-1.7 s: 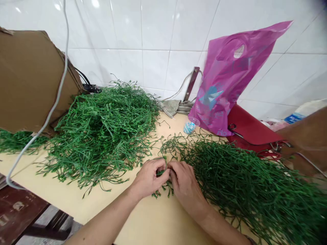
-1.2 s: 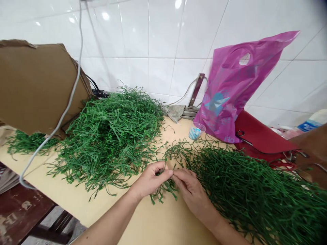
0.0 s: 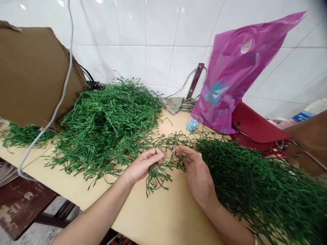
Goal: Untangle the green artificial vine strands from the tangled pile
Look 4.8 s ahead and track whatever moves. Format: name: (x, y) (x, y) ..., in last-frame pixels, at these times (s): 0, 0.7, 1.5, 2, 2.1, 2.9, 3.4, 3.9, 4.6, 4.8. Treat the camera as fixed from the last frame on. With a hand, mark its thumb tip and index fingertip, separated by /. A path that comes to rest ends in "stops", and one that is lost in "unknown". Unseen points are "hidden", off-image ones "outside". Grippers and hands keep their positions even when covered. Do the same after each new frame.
small bunch of green artificial vine strands: (157, 176) (161, 180) (151, 175) (157, 174) (157, 174) (166, 173) (168, 175) (161, 179) (163, 185) (162, 188)
left hand: (165, 154)/(160, 161) (172, 162)/(164, 170) (157, 152)/(149, 161) (154, 147)/(163, 149) (155, 149)/(165, 150) (168, 161)/(167, 159) (169, 163)/(166, 165) (167, 160)/(163, 165) (172, 168)/(164, 173) (174, 171)/(165, 174)
right hand: (193, 155)/(178, 147) (174, 163)/(170, 172) (168, 170)/(160, 177) (184, 157)/(184, 144) (185, 158)/(181, 145) (173, 164)/(172, 162) (174, 161)/(173, 160) (174, 161)/(173, 166) (173, 169)/(177, 175) (175, 171)/(176, 180)

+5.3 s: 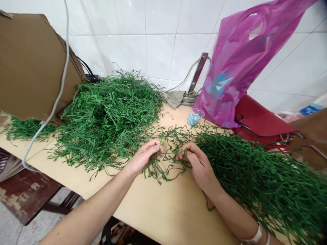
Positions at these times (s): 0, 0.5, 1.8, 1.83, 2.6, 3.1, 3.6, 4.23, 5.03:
small bunch of green artificial vine strands: (161, 165) (164, 173) (161, 168) (161, 168) (165, 162) (172, 156) (170, 158) (170, 161) (170, 161)
left hand: (163, 145)/(159, 150) (174, 160)/(168, 155) (169, 152)/(167, 152) (168, 150)/(168, 149) (157, 140)/(169, 136) (164, 146)/(164, 150) (168, 153)/(169, 151) (168, 153)/(170, 152) (170, 153)/(165, 156)
right hand: (185, 151)/(182, 158) (174, 156)/(173, 158) (176, 154)/(173, 157) (178, 153)/(173, 152) (173, 158)/(163, 155) (190, 150)/(179, 142) (181, 155)/(173, 144) (176, 156)/(171, 155) (175, 153)/(174, 147)

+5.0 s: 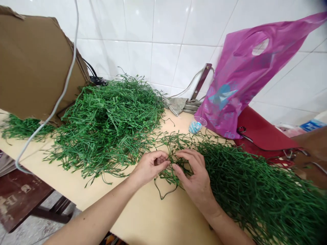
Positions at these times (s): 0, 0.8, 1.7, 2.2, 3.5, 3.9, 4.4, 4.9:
small bunch of green artificial vine strands: (171, 171) (168, 174) (169, 178) (167, 187) (170, 176) (170, 177) (168, 178) (168, 180)
left hand: (171, 163)/(166, 165) (168, 162)/(168, 164) (169, 162)/(166, 172) (170, 168)/(161, 175) (173, 159)/(163, 169) (171, 158)/(161, 170) (173, 162)/(169, 162) (173, 161)/(163, 164)
right hand: (176, 162)/(176, 156) (172, 165)/(171, 158) (175, 167)/(168, 166) (170, 172)/(179, 184) (172, 165)/(170, 161) (180, 161)/(177, 163) (176, 164)/(173, 170) (171, 163)/(174, 174)

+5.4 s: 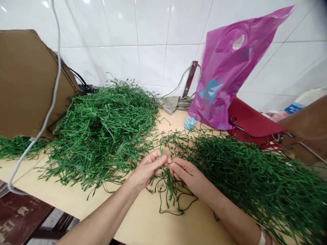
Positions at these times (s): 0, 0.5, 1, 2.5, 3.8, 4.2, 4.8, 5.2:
small bunch of green artificial vine strands: (169, 181) (168, 174) (166, 169) (172, 172) (171, 176) (169, 177) (171, 178) (162, 178)
left hand: (168, 156)/(163, 162) (158, 144)/(163, 152) (157, 144)/(171, 149) (170, 157)/(171, 159) (172, 158)/(169, 162) (171, 157)/(166, 160) (174, 164)/(167, 173) (167, 157)/(158, 167)
right hand: (170, 163)/(174, 176) (178, 158)/(176, 167) (173, 170)/(168, 156) (179, 159)/(177, 162) (176, 164)/(188, 168) (185, 153)/(179, 153) (175, 164)/(180, 172) (178, 165)/(181, 177)

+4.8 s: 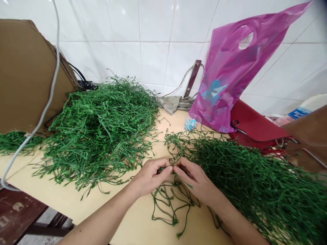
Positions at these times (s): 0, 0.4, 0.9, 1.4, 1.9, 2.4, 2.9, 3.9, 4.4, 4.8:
small bunch of green artificial vine strands: (169, 181) (159, 180) (166, 182) (170, 180) (158, 188) (167, 165) (165, 166) (175, 175) (169, 188) (173, 181)
left hand: (172, 166)/(164, 175) (165, 159)/(155, 168) (170, 164)/(166, 173) (170, 168)/(171, 172) (168, 168)/(155, 175) (150, 144)/(163, 141) (152, 144)/(167, 143) (171, 165)/(173, 163) (172, 170)/(171, 168) (172, 169)/(164, 177)
right hand: (173, 167)/(177, 175) (176, 168)/(178, 181) (173, 165)/(172, 166) (169, 169)/(172, 169) (174, 178)/(178, 193) (188, 158)/(180, 150) (176, 166)/(171, 156) (174, 164)/(172, 159) (174, 171)/(177, 176) (175, 171)/(177, 176)

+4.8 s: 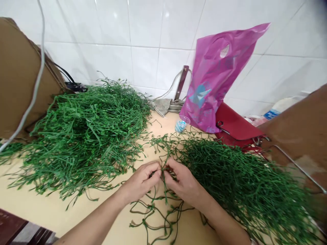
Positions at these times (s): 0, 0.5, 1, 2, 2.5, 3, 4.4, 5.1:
small bunch of green artificial vine strands: (163, 182) (161, 180) (163, 180) (159, 181) (153, 180) (152, 157) (149, 163) (153, 157)
left hand: (162, 170)/(154, 179) (163, 167)/(156, 176) (163, 166)/(157, 177) (163, 171)/(155, 178) (157, 163)/(149, 168) (155, 153)/(157, 159) (148, 154)/(159, 157) (161, 163)/(166, 159)
right hand: (166, 172)/(168, 177) (162, 169)/(164, 171) (164, 169)/(166, 175) (160, 173)/(165, 183) (162, 174)/(171, 185) (177, 156)/(171, 151) (164, 177)/(162, 159) (168, 168)/(164, 162)

